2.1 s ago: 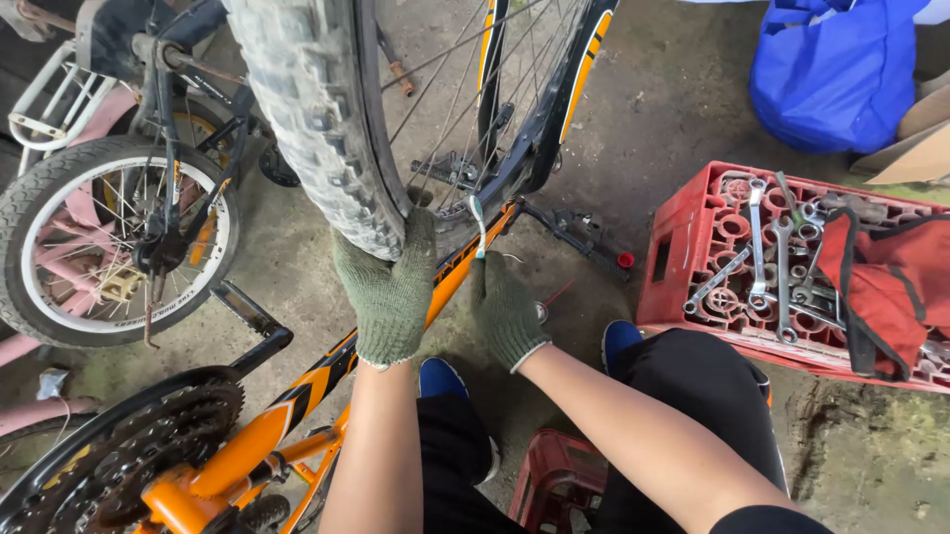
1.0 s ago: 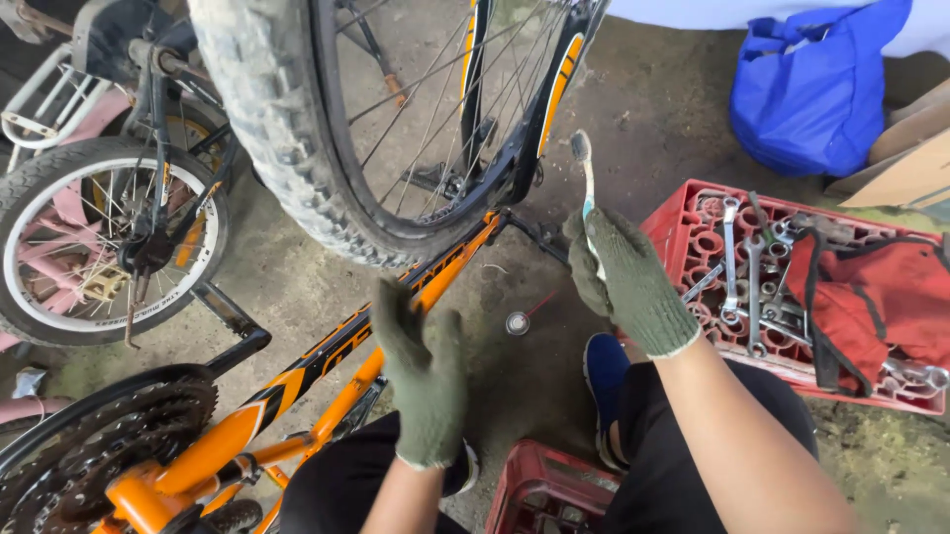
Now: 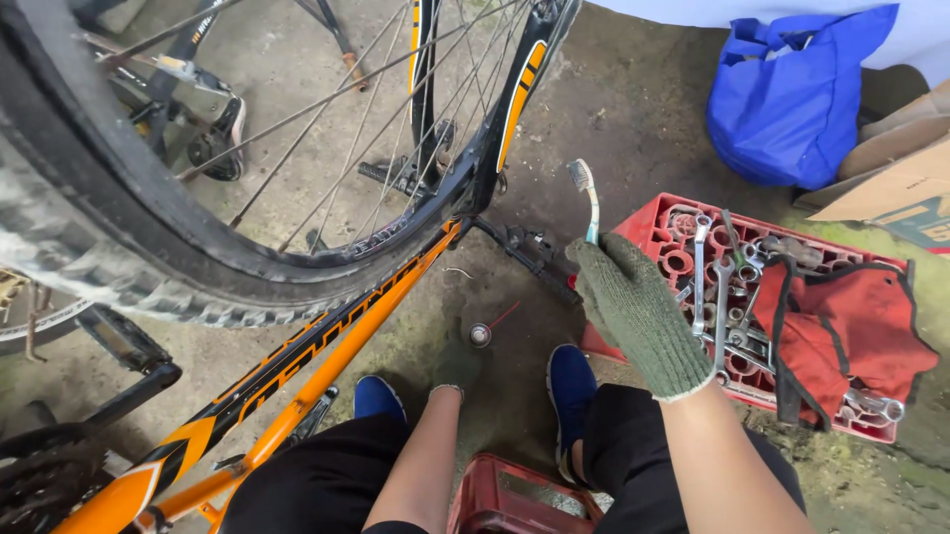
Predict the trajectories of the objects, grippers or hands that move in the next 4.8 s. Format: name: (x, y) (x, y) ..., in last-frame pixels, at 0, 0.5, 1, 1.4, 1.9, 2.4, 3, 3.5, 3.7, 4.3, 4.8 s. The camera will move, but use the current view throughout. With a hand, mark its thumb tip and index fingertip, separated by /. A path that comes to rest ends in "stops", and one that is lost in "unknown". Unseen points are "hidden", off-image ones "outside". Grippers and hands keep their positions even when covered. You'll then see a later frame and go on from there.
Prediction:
white and teal toothbrush: (594, 211) (603, 199) (618, 195) (587, 192) (563, 202) (546, 217) stops
spray can with red straw: (479, 335) (485, 323) (525, 302) (474, 316) (451, 301) (453, 292) stops
left hand: (492, 348)/(459, 323) (496, 327)/(477, 312) (523, 291)/(505, 274) (494, 265)/(428, 231) (480, 263)/(424, 225) (486, 266)/(428, 220) (481, 241)/(422, 212) (474, 272)/(438, 228) (479, 260)/(432, 219) (468, 275)/(436, 228) (485, 261)/(438, 224)
right hand: (584, 251)/(569, 259) (585, 245)/(575, 258) (595, 240)/(599, 244) (594, 230)/(590, 220) (575, 242)/(566, 240) (570, 248)/(559, 243) stops

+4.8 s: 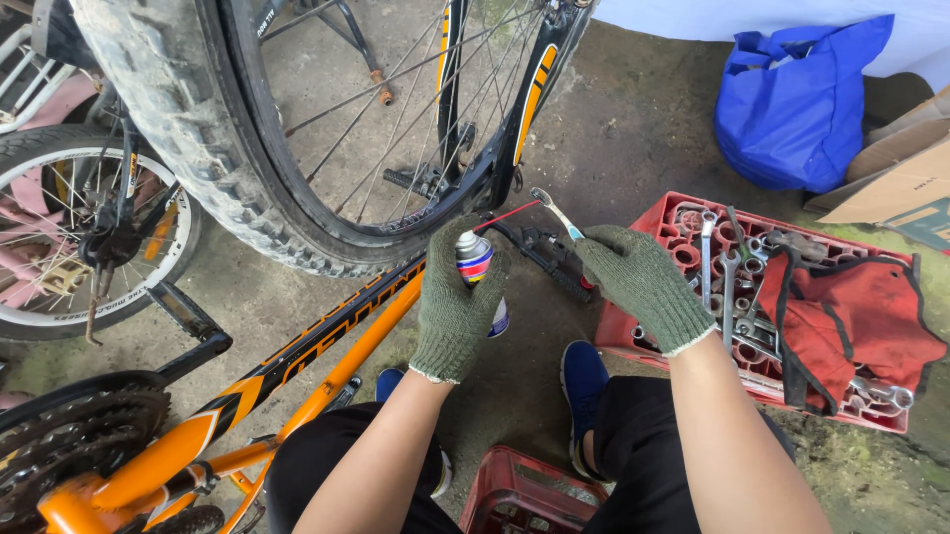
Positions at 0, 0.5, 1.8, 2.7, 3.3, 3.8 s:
white and teal toothbrush: (563, 218) (561, 220) (576, 226) (465, 230) (453, 229) (464, 217)
spray can with red straw: (481, 282) (479, 281) (501, 311) hidden hidden (487, 330)
left hand: (511, 255)/(468, 220) (507, 240)/(459, 217) (524, 319)/(488, 286) (531, 336)/(517, 305) (362, 315)/(326, 285) (328, 189)/(220, 139)
right hand: (590, 247)/(579, 245) (585, 249)/(577, 252) (601, 245)/(594, 237) (474, 262)/(473, 234) (458, 256)/(463, 248) (475, 252)/(474, 239)

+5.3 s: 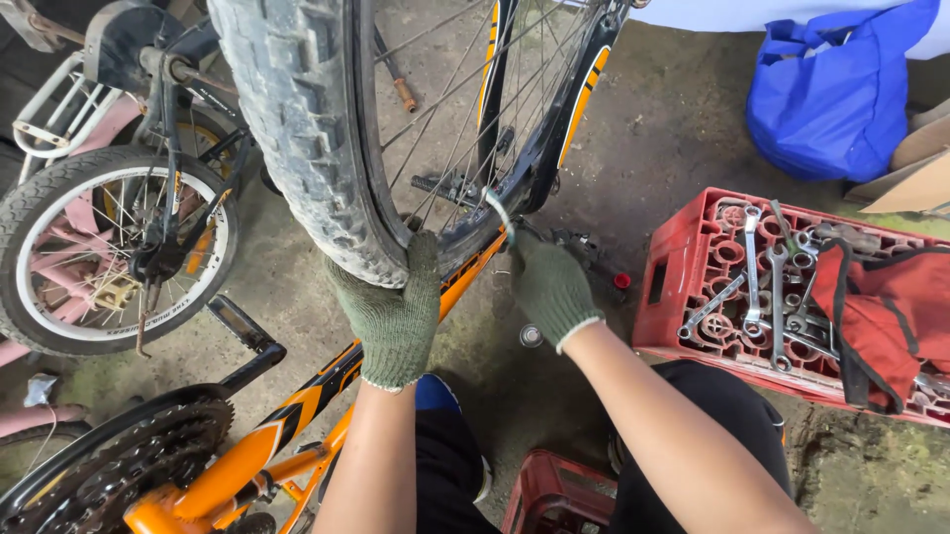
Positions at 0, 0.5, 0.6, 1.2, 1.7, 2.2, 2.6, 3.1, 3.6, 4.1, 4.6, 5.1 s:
white and teal toothbrush: (505, 218) (511, 224) (517, 217) (513, 226) (512, 222) (518, 214) (514, 203) (513, 213) (533, 205) (504, 216) (517, 210) (491, 238)
mountain bike wheel with knobby gray tire: (404, 133) (411, 138) (410, 140) (401, 146) (399, 139) (406, 141) (410, 138) (416, 139) (417, 149) (426, 144) (418, 151) (410, 146)
left hand: (420, 243)/(367, 216) (424, 239)/(348, 212) (428, 238)/(360, 218) (425, 237)/(359, 214) (426, 237)/(360, 216) (424, 241)/(360, 215) (426, 242)/(358, 215) (430, 239)/(362, 214) (428, 240)/(372, 219) (462, 251)/(374, 207) (429, 238)/(374, 221) (428, 237)/(362, 216)
right hand: (515, 258)/(519, 251) (518, 261)/(517, 260) (517, 250)/(519, 251) (510, 257)/(513, 260) (500, 262)/(509, 259) (509, 241)/(512, 256) (513, 237)/(531, 247) (515, 247)/(521, 246) (526, 231)/(524, 234) (503, 251)/(504, 254) (517, 239)/(522, 252) (488, 275)/(491, 283)

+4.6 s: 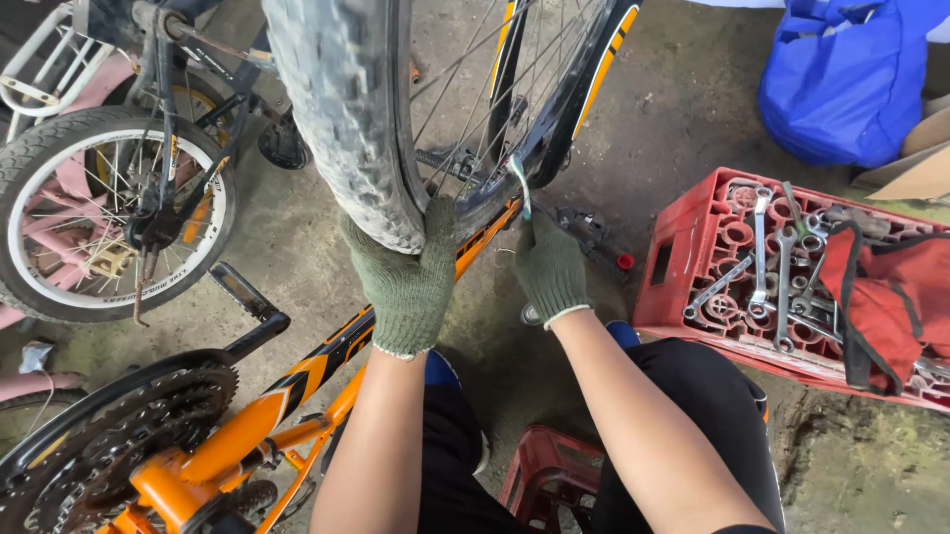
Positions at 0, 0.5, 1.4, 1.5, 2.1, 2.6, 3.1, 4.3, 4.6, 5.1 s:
white and teal toothbrush: (524, 188) (497, 216) (500, 217) (523, 192) (532, 177) (539, 177) (535, 178) (520, 192) (509, 206) (507, 205)
mountain bike wheel with knobby gray tire: (430, 119) (423, 112) (412, 113) (410, 114) (426, 106) (439, 112) (444, 113) (444, 111) (434, 116) (431, 113)
left hand: (439, 210)/(384, 190) (439, 208)/(371, 184) (432, 209)/(365, 182) (432, 209)/(368, 181) (436, 204)/(376, 181) (468, 199)/(393, 175) (471, 198)/(393, 175) (447, 203)/(393, 182) (446, 200)/(385, 181) (444, 203)/(382, 182)
right hand: (523, 217)/(528, 231) (493, 253)/(495, 262) (495, 262)/(489, 260) (509, 220)/(510, 238) (517, 200)/(514, 210) (525, 209)/(524, 218) (520, 206)/(522, 222) (502, 222)/(490, 238) (490, 239)/(481, 247) (482, 240)/(479, 263)

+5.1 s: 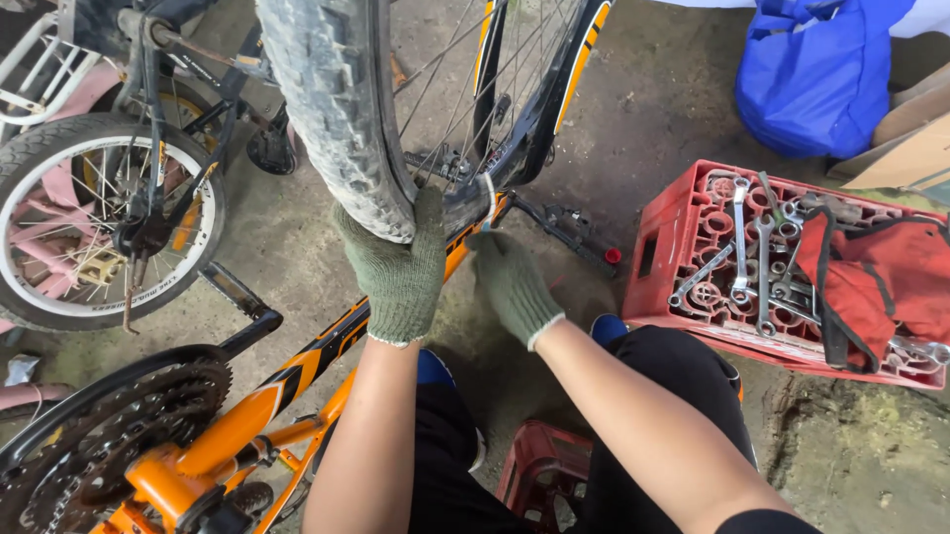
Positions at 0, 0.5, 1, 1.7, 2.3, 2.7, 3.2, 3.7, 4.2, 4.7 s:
white and teal toothbrush: (491, 205) (495, 197) (487, 215) (484, 206) (482, 223) (484, 219) (465, 232) (482, 228) (477, 224) (456, 232)
left hand: (427, 200)/(366, 181) (431, 205)/(378, 187) (457, 206)/(383, 175) (430, 204)/(367, 180) (429, 206)/(366, 182) (427, 204)/(368, 182) (435, 210)/(383, 186) (445, 198)/(368, 175) (429, 205)/(382, 183) (430, 206)/(375, 185)
right hand: (468, 239)/(466, 262) (479, 231)/(473, 250) (470, 251)/(467, 274) (479, 252)/(489, 261) (485, 249)/(469, 271) (468, 263)/(468, 263) (458, 269)/(455, 279) (459, 261)/(467, 281) (461, 267)/(464, 267) (437, 299)/(438, 293)

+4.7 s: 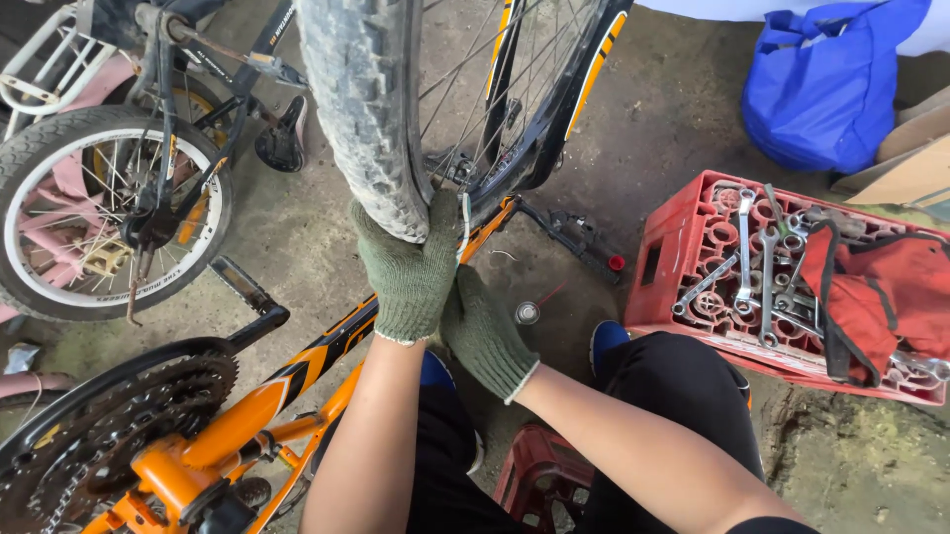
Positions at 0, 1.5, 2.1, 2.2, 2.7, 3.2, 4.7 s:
white and teal toothbrush: (466, 228) (483, 226) (503, 209) (526, 190) (567, 206) (567, 193) (552, 187)
mountain bike wheel with knobby gray tire: (436, 113) (440, 112) (429, 103) (438, 93) (520, 55) (446, 76) (447, 108)
left hand: (444, 201)/(390, 178) (447, 203)/(397, 175) (464, 208)/(375, 166) (454, 207)/(378, 162) outside (430, 211)/(369, 171) (451, 216)/(435, 195)
right hand: (445, 294)/(445, 289) (465, 268)/(466, 267) (487, 251)/(493, 260) (507, 233)/(517, 253) (573, 245)/(577, 248) (567, 234)/(576, 238) (540, 222)/(546, 223)

